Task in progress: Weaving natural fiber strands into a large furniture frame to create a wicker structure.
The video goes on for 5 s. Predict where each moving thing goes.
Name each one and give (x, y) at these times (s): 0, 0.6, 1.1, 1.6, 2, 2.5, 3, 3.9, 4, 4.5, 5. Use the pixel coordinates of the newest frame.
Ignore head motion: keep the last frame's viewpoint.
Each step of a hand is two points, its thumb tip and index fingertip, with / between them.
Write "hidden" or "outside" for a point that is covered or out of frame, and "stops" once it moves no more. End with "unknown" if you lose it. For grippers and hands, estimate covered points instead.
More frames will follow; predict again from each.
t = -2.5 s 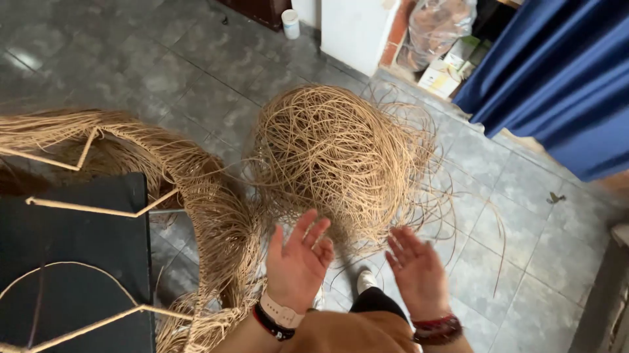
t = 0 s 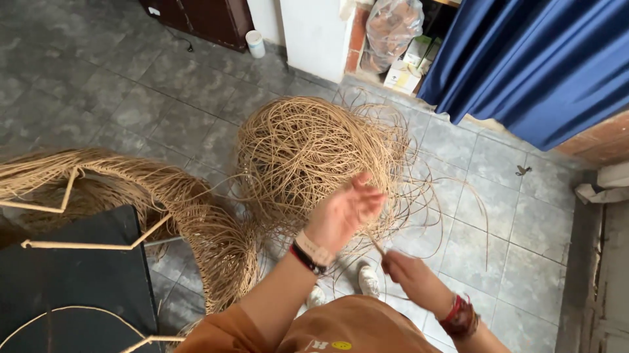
tan fiber strands: (377, 247) (371, 234) (386, 245) (338, 292) outside outside outside outside outside outside outside
left hand: (358, 188)/(376, 183) (382, 228)/(388, 200) (371, 274)/(381, 257) (344, 290)/(358, 299) outside outside outside outside outside outside outside
right hand: (391, 264)/(389, 273) (381, 253)/(382, 263) (366, 201)/(374, 216) (345, 303)/(315, 301) outside outside outside outside outside outside outside

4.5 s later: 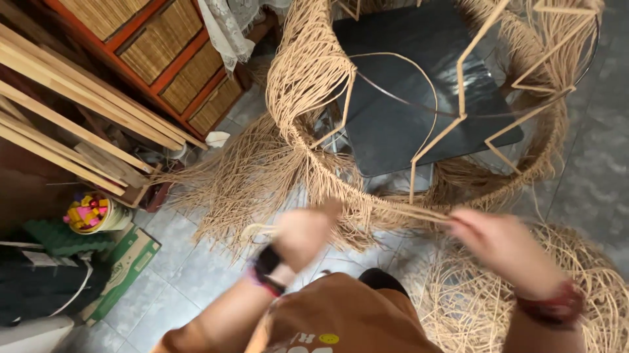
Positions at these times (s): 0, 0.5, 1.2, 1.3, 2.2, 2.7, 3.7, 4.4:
tan fiber strands: (403, 209) (413, 168) (403, 159) (417, 151) (389, 144) (387, 135) (390, 109) (413, 123)
left hand: (325, 218)/(335, 211) (338, 186)/(338, 189) (400, 174)/(383, 127) (421, 160)/(419, 122) (337, 129)/(337, 129) (326, 122)/(332, 119) (401, 126)/(401, 107) (409, 151)/(406, 155)
right hand: (448, 230)/(447, 236) (457, 174)/(455, 181) (428, 158)/(431, 162) (420, 156)/(424, 159) (459, 168)/(460, 171) (452, 154)/(453, 158) (417, 110)/(420, 116) (415, 146)/(406, 139)

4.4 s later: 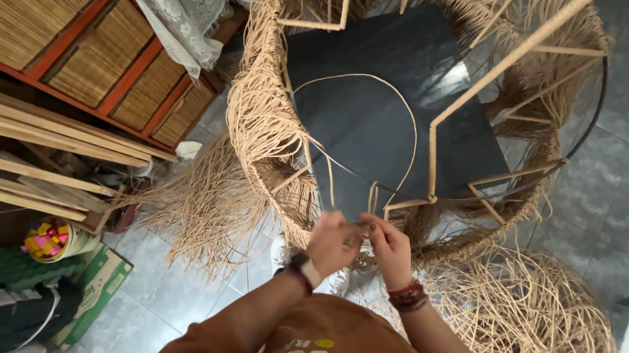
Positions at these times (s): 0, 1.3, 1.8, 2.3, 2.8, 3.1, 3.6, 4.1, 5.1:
tan fiber strands: (372, 199) (367, 196) (373, 201) (375, 204) (364, 202) (359, 198) (349, 197) (346, 193) (336, 193)
left hand: (365, 237)/(364, 237) (357, 235)/(367, 222) (377, 241)/(384, 229) (365, 264)/(360, 270) (366, 269)/(360, 273) (361, 270)/(361, 268) (335, 221)/(340, 214) (341, 235)/(352, 243) (331, 274)/(323, 276)
right hand: (374, 227)/(365, 216) (374, 223)/(370, 220) (383, 218)/(380, 214) (376, 220)/(368, 224) (366, 216)/(359, 218) (360, 213)/(355, 220) (351, 214)/(342, 211) (346, 216)/(336, 208) (335, 214)/(326, 204)

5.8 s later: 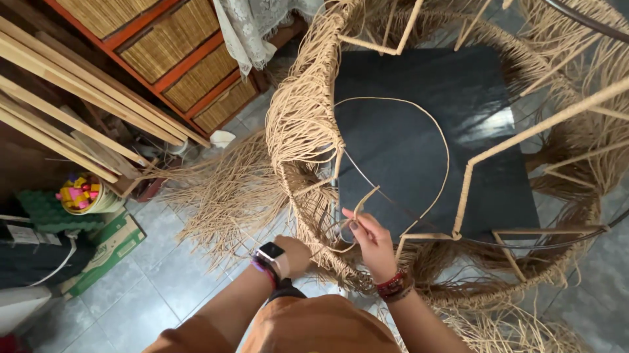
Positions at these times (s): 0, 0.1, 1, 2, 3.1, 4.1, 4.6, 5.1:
tan fiber strands: (360, 204) (357, 207) (368, 193) (358, 198) (300, 199) hidden hidden hidden
left hand: (316, 263)/(314, 260) (333, 268)/(337, 254) (367, 129)/(358, 155) (329, 198)/(320, 219) (319, 212)/(313, 228) outside outside outside
right hand: (351, 227)/(346, 214) (349, 227)/(344, 213) (373, 222)/(361, 223) (334, 239)/(331, 239) (375, 261)/(394, 240) outside outside outside

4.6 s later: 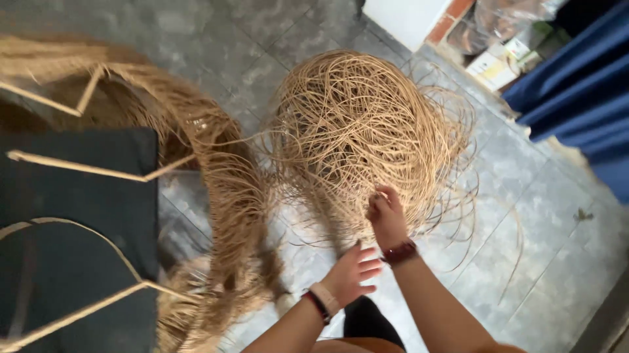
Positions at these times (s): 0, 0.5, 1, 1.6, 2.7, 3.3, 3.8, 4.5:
tan fiber strands: (374, 199) outside outside outside outside outside outside outside
left hand: (358, 245)/(378, 252) (402, 279)/(419, 297) outside outside outside outside outside outside
right hand: (373, 200)/(378, 196) outside outside outside outside outside outside outside

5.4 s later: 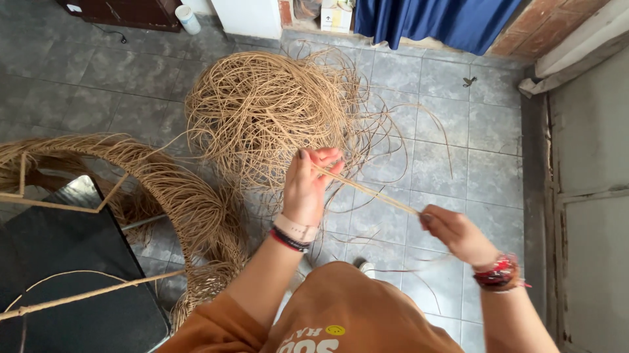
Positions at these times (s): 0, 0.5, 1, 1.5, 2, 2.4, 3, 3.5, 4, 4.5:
tan fiber strands: (366, 190) (402, 198) (392, 212) (349, 162) (303, 222) (266, 334) outside outside outside outside
left hand: (308, 152)/(330, 160) (360, 203)/(363, 201) (371, 221)/(374, 213) (351, 175)/(340, 147) (316, 223)/(278, 216) (298, 348)/outside outside outside outside outside
right hand: (424, 217)/(419, 228) (452, 215)/(452, 223) (404, 212)/(408, 220) (351, 157)/(362, 160) (302, 219)/(303, 211) (260, 310)/(259, 310) outside outside (106, 328)/(111, 327) (88, 332)/(92, 335)

